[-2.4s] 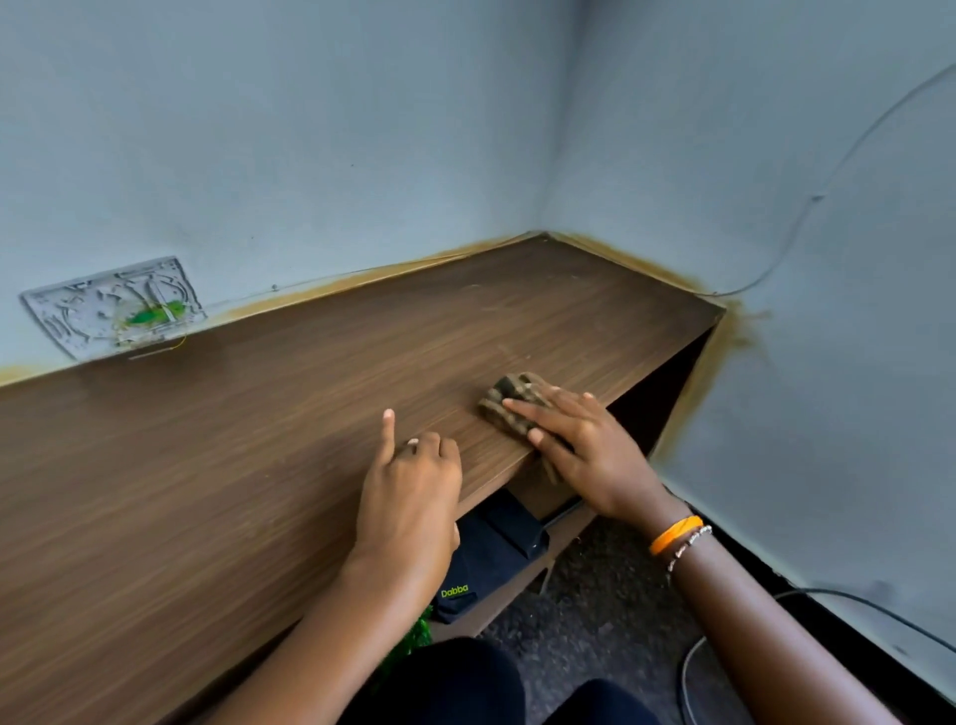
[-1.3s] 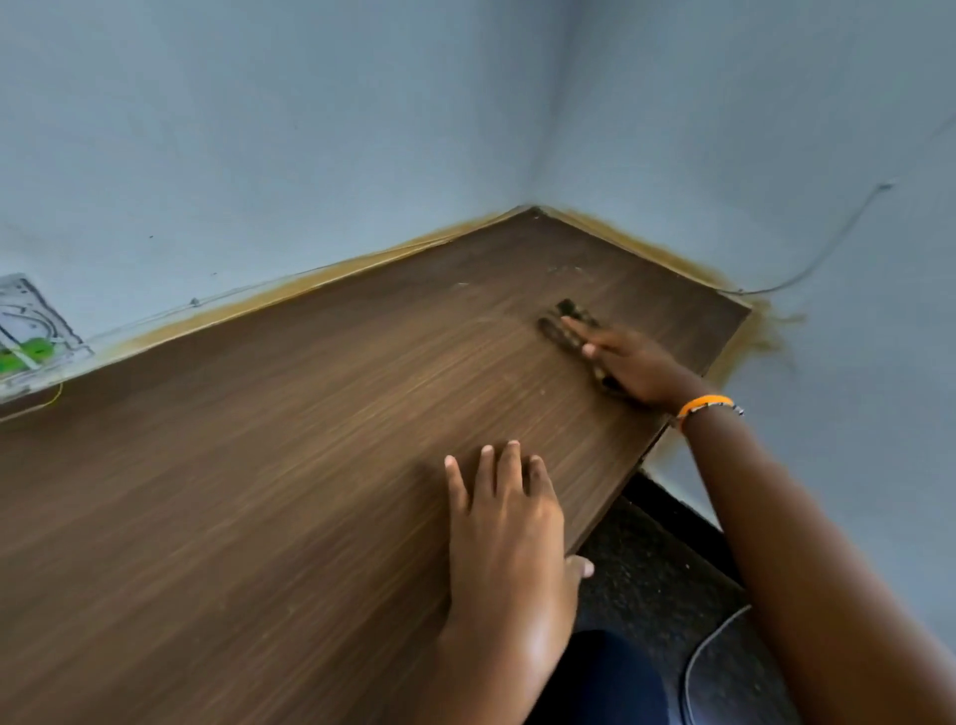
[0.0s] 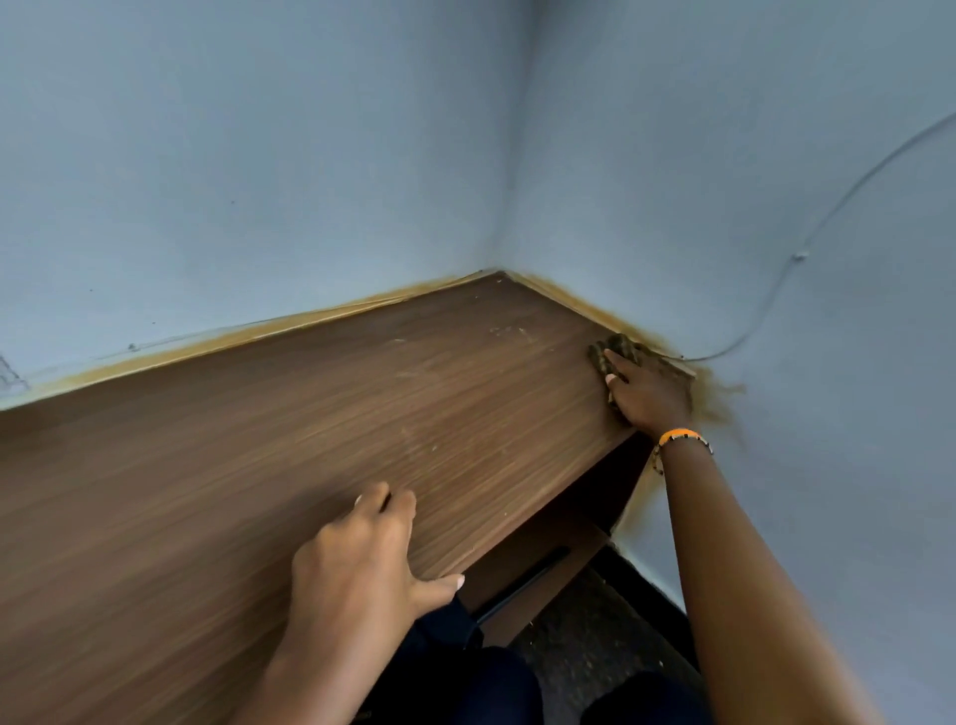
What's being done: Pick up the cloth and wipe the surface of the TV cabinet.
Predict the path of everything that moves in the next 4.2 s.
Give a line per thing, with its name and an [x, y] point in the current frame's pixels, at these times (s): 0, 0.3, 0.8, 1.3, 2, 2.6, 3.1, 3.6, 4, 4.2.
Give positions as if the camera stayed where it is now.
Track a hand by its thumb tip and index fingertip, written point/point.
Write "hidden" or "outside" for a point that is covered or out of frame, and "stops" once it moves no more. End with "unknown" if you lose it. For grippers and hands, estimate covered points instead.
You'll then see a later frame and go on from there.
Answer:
brown checked cloth: [615, 356] [504, 432] [630, 359] [375, 419] [300, 388] [220, 381] [434, 296] [445, 314] [431, 359] [507, 324]
left hand: [477, 574]/[410, 516] [490, 553]/[425, 489] [490, 561]/[451, 473] [379, 482]/[331, 458] [366, 491]/[321, 422] [361, 501]/[319, 420] [389, 498]/[335, 403] [388, 498]/[337, 403] [486, 528]/[441, 428] [496, 552]/[459, 444]
right hand: [610, 373]/[607, 348] [506, 466]/[486, 427] [624, 377]/[623, 353] [400, 440]/[365, 407] [322, 403]/[285, 379] [243, 387]/[208, 368] [446, 309]/[421, 291] [456, 329]/[440, 298] [445, 376]/[416, 349] [514, 336]/[496, 311]

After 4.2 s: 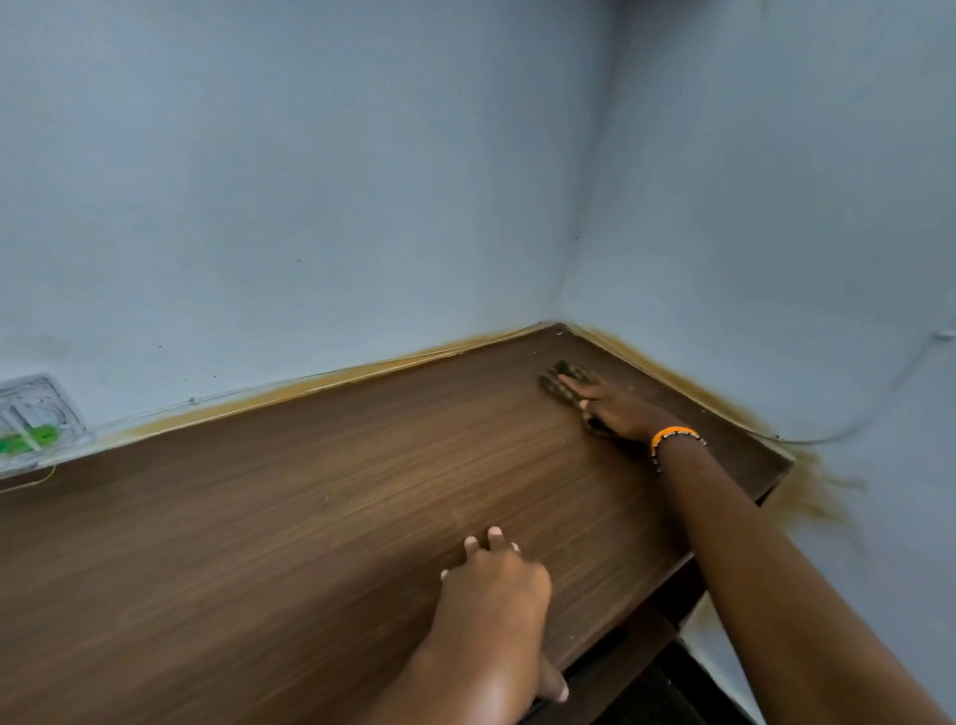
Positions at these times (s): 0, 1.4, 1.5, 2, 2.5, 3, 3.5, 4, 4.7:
brown checked cloth: [569, 386] [548, 460] [563, 466] [626, 440] [600, 572] [759, 450] [675, 539] [775, 465] outside
left hand: [559, 684]/[516, 532] [554, 680]/[530, 577] [557, 684]/[533, 569] [551, 672]/[524, 573] [562, 688]/[527, 549] [556, 699]/[541, 539] outside/[529, 556] [477, 677]/[514, 555] [477, 654]/[522, 555]
right hand: [577, 400]/[557, 371] [566, 483]/[539, 441] [581, 492]/[552, 453] [641, 457]/[621, 422] [618, 614]/[582, 566] [775, 480]/[755, 450] [660, 574]/[676, 530] [765, 504]/[779, 466] outside/[530, 720]

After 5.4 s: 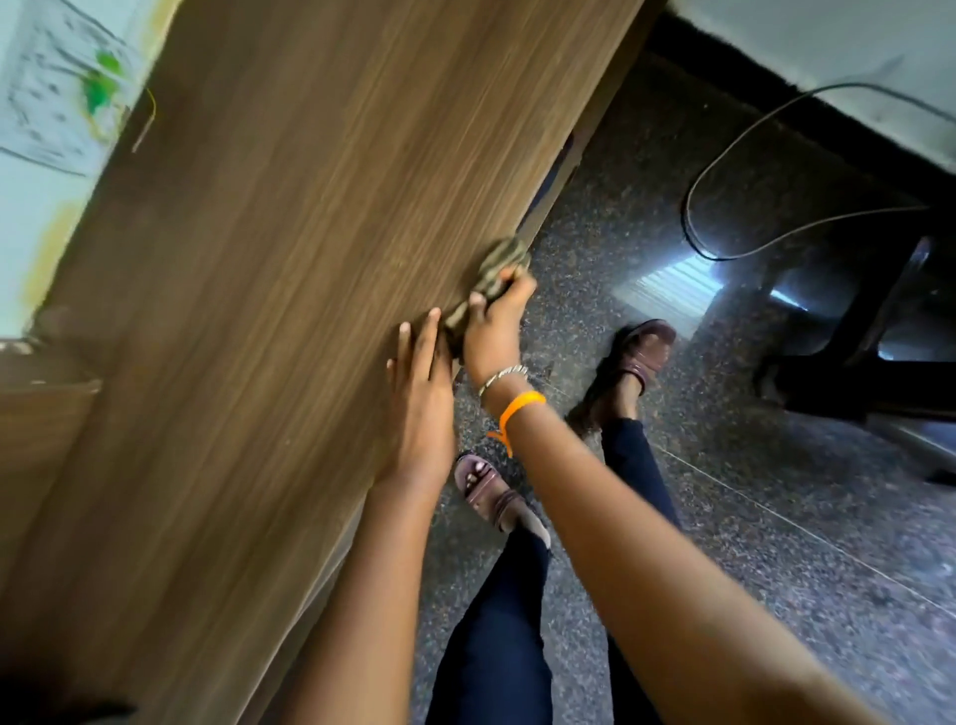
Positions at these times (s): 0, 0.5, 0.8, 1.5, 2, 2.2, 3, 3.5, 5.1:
brown checked cloth: [494, 278] [516, 232] [397, 447] [376, 471] [292, 645] [316, 601] [320, 599] outside outside
left hand: [434, 376]/[440, 319] [348, 533]/[338, 454] [326, 617]/[285, 544] [270, 622]/[269, 565] [250, 724]/[239, 679] [267, 718]/[229, 688] outside/[234, 688] outside outside
right hand: [484, 297]/[500, 264] [511, 257]/[526, 234] [400, 451]/[406, 428] [378, 475]/[390, 467] [290, 670]/[314, 630] [309, 625]/[328, 587] [309, 620]/[322, 587] outside outside

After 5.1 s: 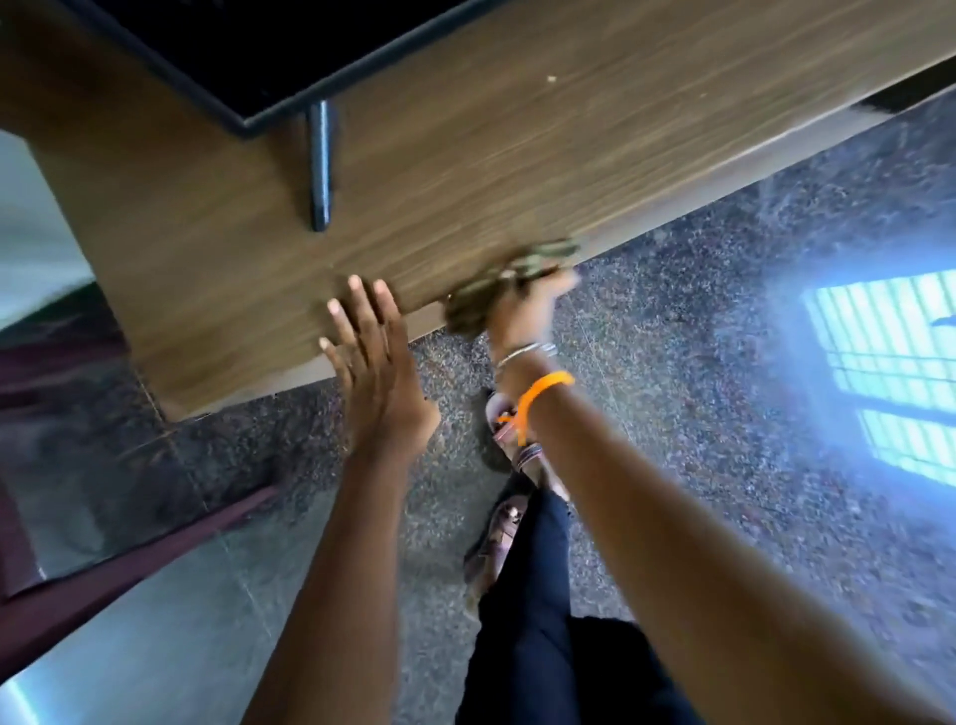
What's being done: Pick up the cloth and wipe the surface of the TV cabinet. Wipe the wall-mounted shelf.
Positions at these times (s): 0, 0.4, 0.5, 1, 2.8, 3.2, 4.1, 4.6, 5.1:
brown checked cloth: [508, 280] [395, 331] [367, 344] [226, 409] hidden [298, 386] [204, 417] outside hidden

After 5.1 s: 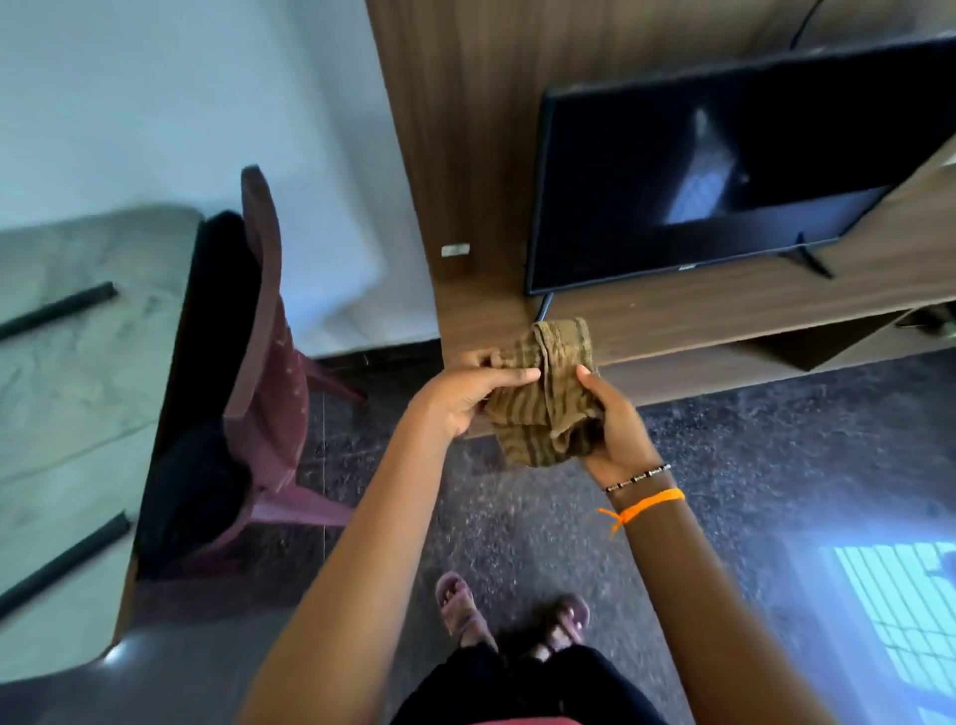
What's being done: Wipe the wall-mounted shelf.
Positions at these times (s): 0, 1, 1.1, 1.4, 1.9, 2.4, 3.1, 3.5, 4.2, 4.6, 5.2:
brown checked cloth: [544, 392] outside outside outside outside outside outside outside outside outside outside
left hand: [536, 384]/[531, 369] outside outside outside outside outside outside outside outside outside outside
right hand: [569, 370]/[534, 364] outside outside outside outside outside outside outside outside outside outside

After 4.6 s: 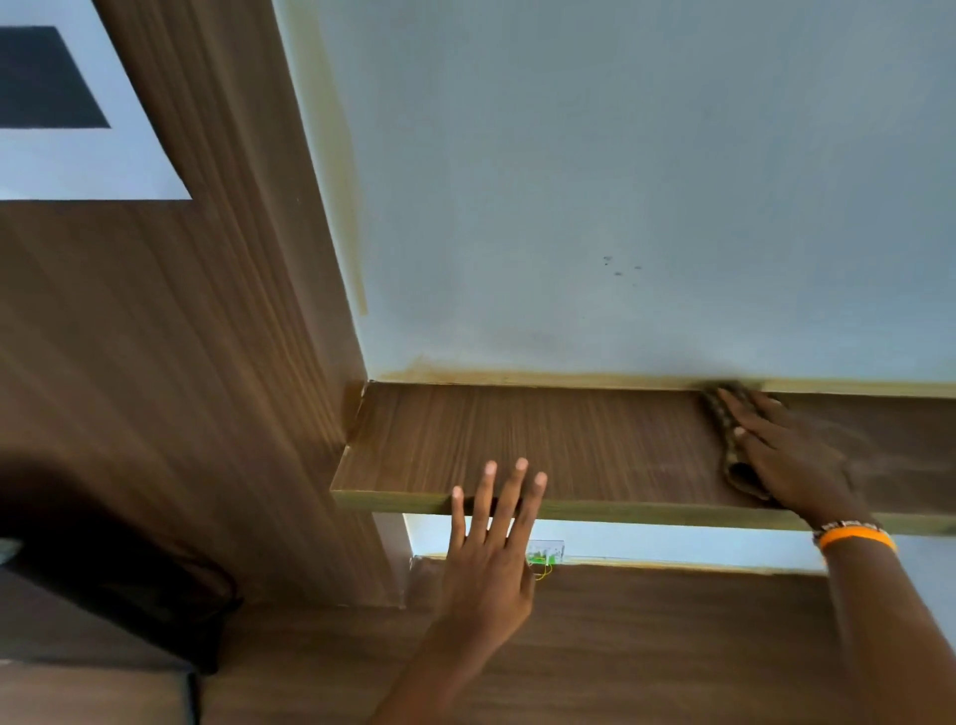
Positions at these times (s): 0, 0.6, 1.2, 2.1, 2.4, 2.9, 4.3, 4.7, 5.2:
brown checked cloth: [742, 438] [574, 462] [695, 440] [779, 461] [621, 416] [898, 429] outside outside outside
left hand: [527, 581]/[532, 474] [560, 588]/[538, 476] [645, 579]/[630, 466] [659, 593]/[641, 467] [652, 579]/[630, 465] [909, 591]/[886, 482] [905, 604]/[896, 505] [893, 609]/[881, 505] [882, 603]/[908, 503]
right hand: [732, 431]/[716, 389] [555, 488]/[518, 448] [639, 448]/[619, 401] [737, 463]/[728, 412] [605, 432]/[576, 396] [890, 437]/[845, 398] outside outside outside/[938, 490]

